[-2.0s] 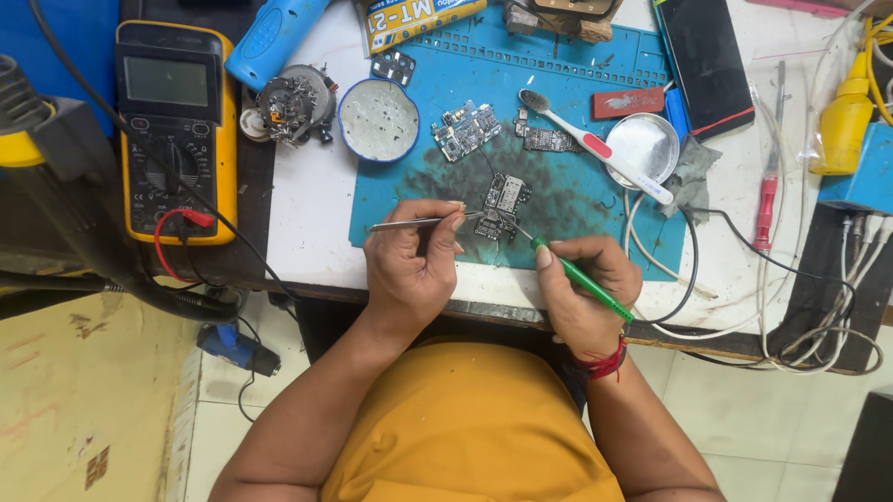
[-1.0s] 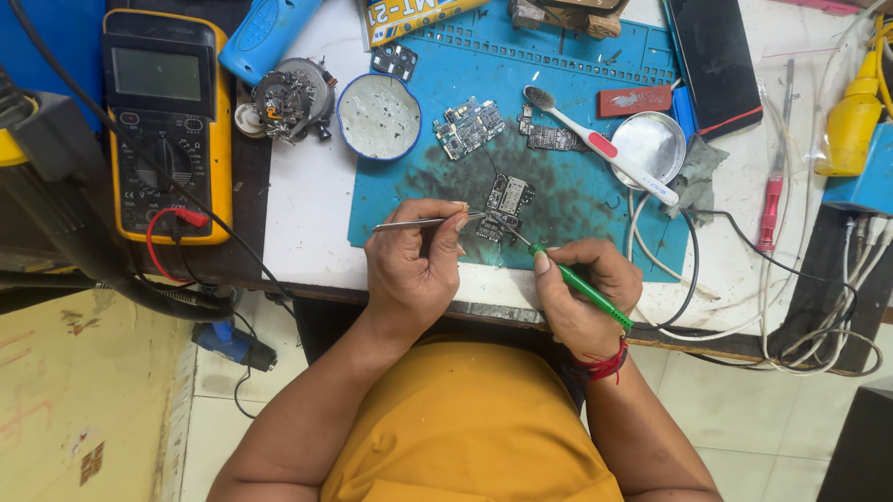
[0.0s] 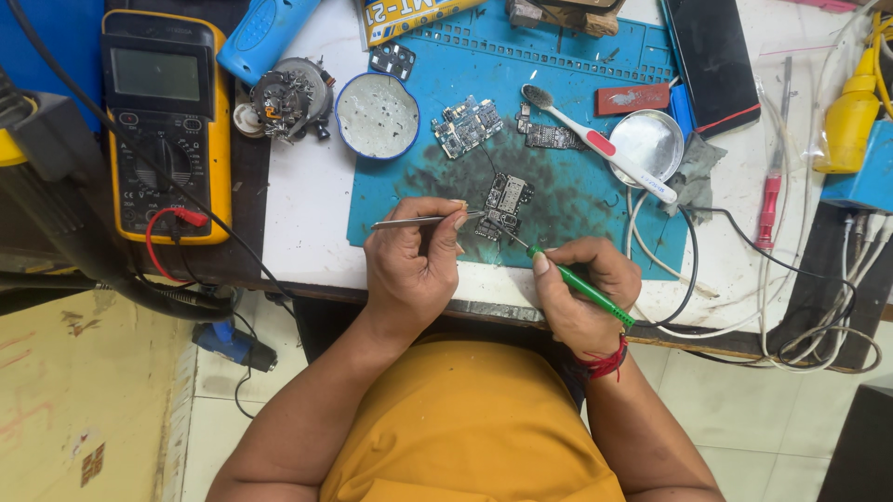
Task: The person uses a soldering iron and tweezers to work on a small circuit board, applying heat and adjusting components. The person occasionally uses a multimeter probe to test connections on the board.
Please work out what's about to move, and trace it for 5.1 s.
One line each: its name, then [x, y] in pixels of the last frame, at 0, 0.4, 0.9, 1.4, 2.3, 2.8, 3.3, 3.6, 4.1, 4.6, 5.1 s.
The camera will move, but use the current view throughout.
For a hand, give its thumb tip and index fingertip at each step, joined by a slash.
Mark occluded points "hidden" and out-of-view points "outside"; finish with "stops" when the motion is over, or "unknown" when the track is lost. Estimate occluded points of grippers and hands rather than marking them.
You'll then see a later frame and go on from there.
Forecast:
green soldering iron: [578, 280] [578, 280] [631, 278] outside [715, 40] [712, 36] [531, 231] [548, 243] [580, 302] [571, 296] [569, 296]
metal tweezers: [426, 220] [426, 220] [424, 226] [418, 234] [418, 234] [426, 240] [392, 260] [389, 260] [432, 224] stops
left hand: [460, 214]/[455, 207] [460, 214]/[455, 207] [461, 218]/[456, 211] [456, 227]/[448, 217] [458, 230]/[448, 217] [464, 235]/[454, 223] [423, 245]/[412, 224] [424, 252]/[419, 232] [467, 220]/[466, 210] stops
right hand: [543, 255]/[555, 258] [542, 256]/[554, 259] [599, 223]/[597, 201] outside [622, 53]/outside [621, 48]/outside [481, 242]/[525, 183] [514, 237]/[529, 201] [552, 273]/[562, 263] [542, 266]/[552, 264] [539, 266]/[551, 264]

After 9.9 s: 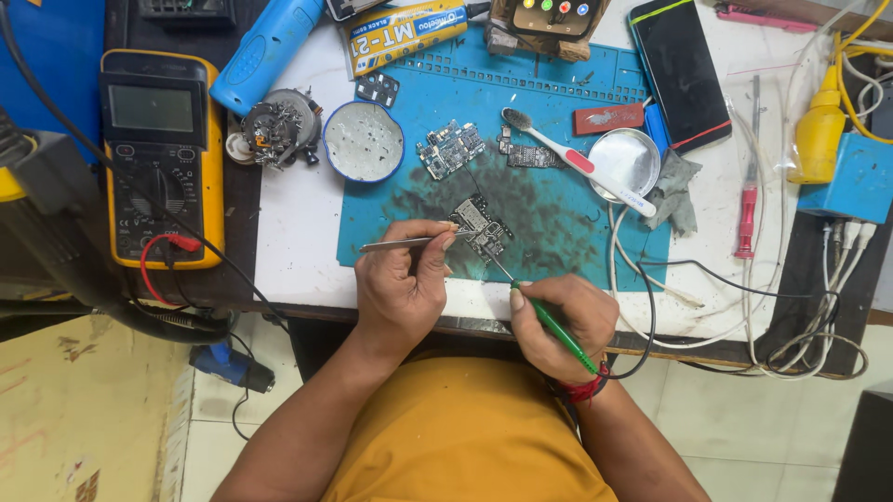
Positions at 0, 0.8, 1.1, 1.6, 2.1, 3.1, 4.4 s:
green soldering iron: [550, 322] [525, 257] [523, 259] [578, 293] [556, 309] stops
metal tweezers: [417, 241] [400, 250] [371, 282] [403, 253] [423, 239] stops
left hand: [449, 235]/[444, 229] [438, 247]/[430, 233] [406, 264]/[393, 250] [439, 249]/[438, 237] [453, 234]/[448, 225] stops
right hand: [521, 293]/[530, 291] [509, 248]/[504, 209] [483, 254]/[505, 212] [554, 266]/[555, 246] [528, 282]/[537, 279] stops

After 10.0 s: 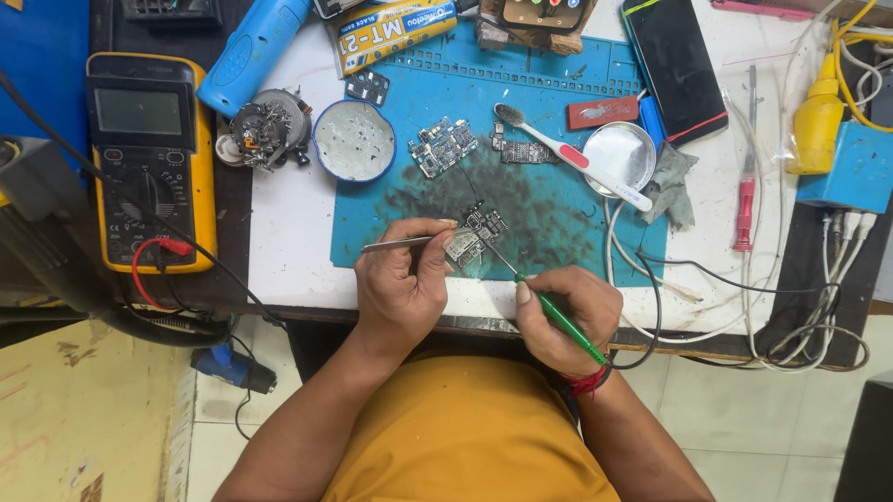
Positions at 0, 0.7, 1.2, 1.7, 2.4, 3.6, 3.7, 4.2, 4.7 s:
green soldering iron: [555, 314] [521, 262] [531, 268] [565, 303] [555, 303] stops
metal tweezers: [419, 240] [382, 269] [355, 268] [412, 236] stops
left hand: [449, 233]/[444, 226] [415, 258]/[404, 242] [384, 260]/[373, 241] [445, 231]/[440, 224] stops
right hand: [525, 284]/[534, 283] [513, 261]/[500, 219] [495, 248]/[513, 218] [535, 279]/[547, 273] [524, 277]/[536, 276] stops

